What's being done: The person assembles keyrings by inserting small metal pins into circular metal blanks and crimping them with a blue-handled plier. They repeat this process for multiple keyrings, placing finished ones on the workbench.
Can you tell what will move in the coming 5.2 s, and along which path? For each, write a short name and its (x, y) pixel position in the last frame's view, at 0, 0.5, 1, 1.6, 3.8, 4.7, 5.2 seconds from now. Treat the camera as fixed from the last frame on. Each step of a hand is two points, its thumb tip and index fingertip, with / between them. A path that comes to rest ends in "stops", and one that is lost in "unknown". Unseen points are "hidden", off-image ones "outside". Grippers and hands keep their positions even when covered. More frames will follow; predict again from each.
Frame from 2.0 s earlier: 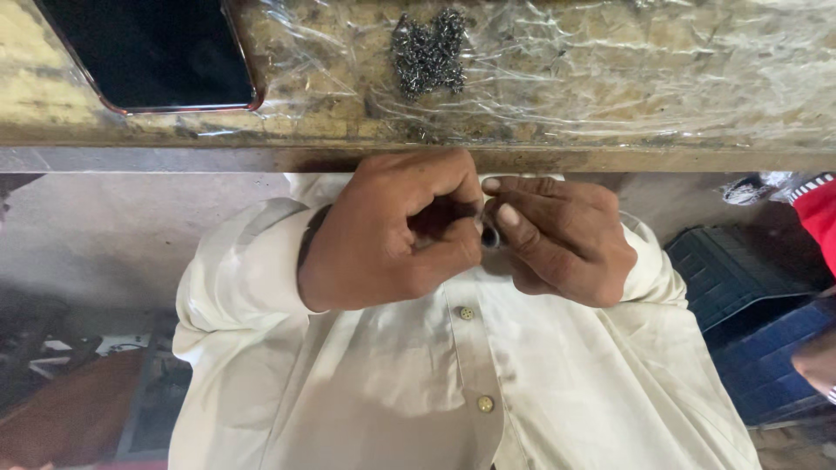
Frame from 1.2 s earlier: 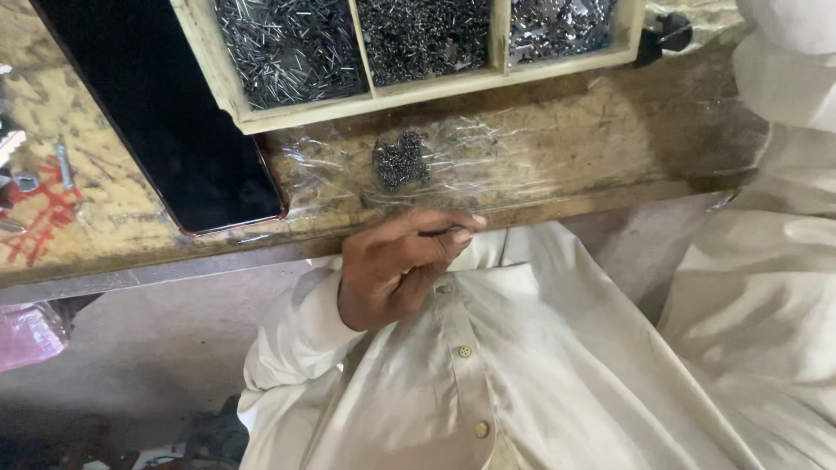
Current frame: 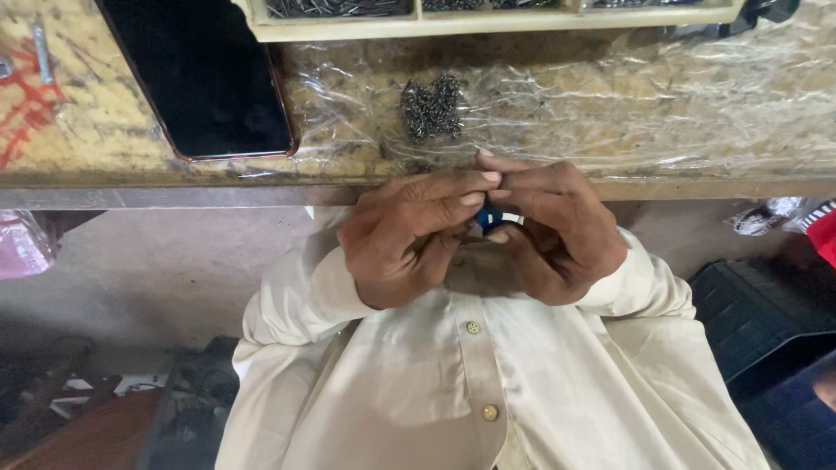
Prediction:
grey metal cylinder: (475, 225) (461, 245) (462, 239) (463, 213) hidden hidden hidden
round blue cap: (489, 217) (466, 246) (475, 244) (477, 214) hidden hidden hidden
small dark metal core: hidden hidden hidden hidden hidden (485, 275) (463, 249)
left hand: (464, 206)/(468, 197) (455, 257)/(461, 204) (474, 245)/(484, 222) (481, 222)/(486, 193) (490, 240)/(480, 175) (486, 275)/(486, 256) (459, 240)/(453, 227)
right hand: (512, 226)/(516, 198) (495, 242)/(504, 244) (712, 66)/(741, 31) (657, 175)/(724, 137) outside (520, 273)/(523, 259) (544, 130)/(545, 116)

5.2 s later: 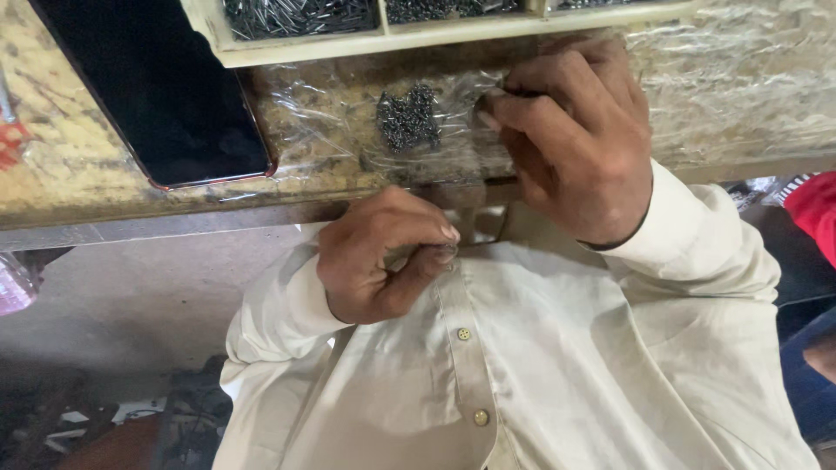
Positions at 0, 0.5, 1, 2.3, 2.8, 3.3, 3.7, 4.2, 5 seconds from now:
small dark metal core: (451, 252) (432, 237) (473, 222) (387, 192) (383, 191) (371, 193) (363, 195) (391, 208) (462, 221)
left hand: (447, 243)/(439, 231) (431, 228)/(436, 217) (462, 230)/(458, 219) (370, 185)/(364, 178) (363, 178)/(359, 171) (339, 175)/(331, 168) (350, 203)/(348, 198) (362, 202)/(361, 196) (448, 222)/(451, 213)
right hand: (522, 127)/(521, 114) (534, 161)/(526, 144) (499, 215)/(497, 214) outside outside (405, 225)/(377, 196) (440, 222)/(430, 204) (438, 217)/(450, 206) (471, 226)/(485, 214)

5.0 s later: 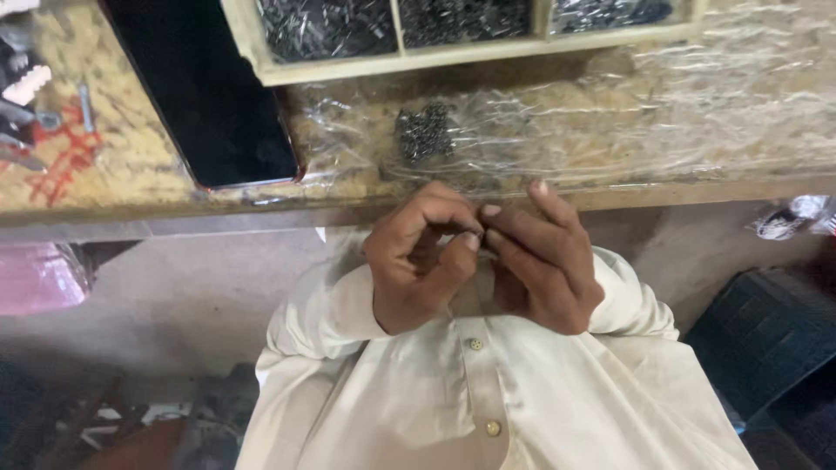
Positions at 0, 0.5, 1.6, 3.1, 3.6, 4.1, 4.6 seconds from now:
small dark metal core: (478, 235) (480, 236) (434, 227) hidden (448, 261) (463, 257) (477, 272)
grey metal cylinder: hidden hidden hidden hidden (460, 230) (494, 234) (497, 271)
left hand: (465, 236)/(467, 227) (467, 238)/(470, 229) (416, 229)/(420, 221) (449, 206)/(452, 196) (431, 259)/(433, 255) (451, 262)/(457, 262) (464, 276)/(456, 265)
right hand: (487, 240)/(500, 229) (491, 237)/(501, 231) (466, 256)/(461, 232) outside (487, 252)/(478, 240) (500, 236)/(502, 208) (507, 274)/(492, 239)

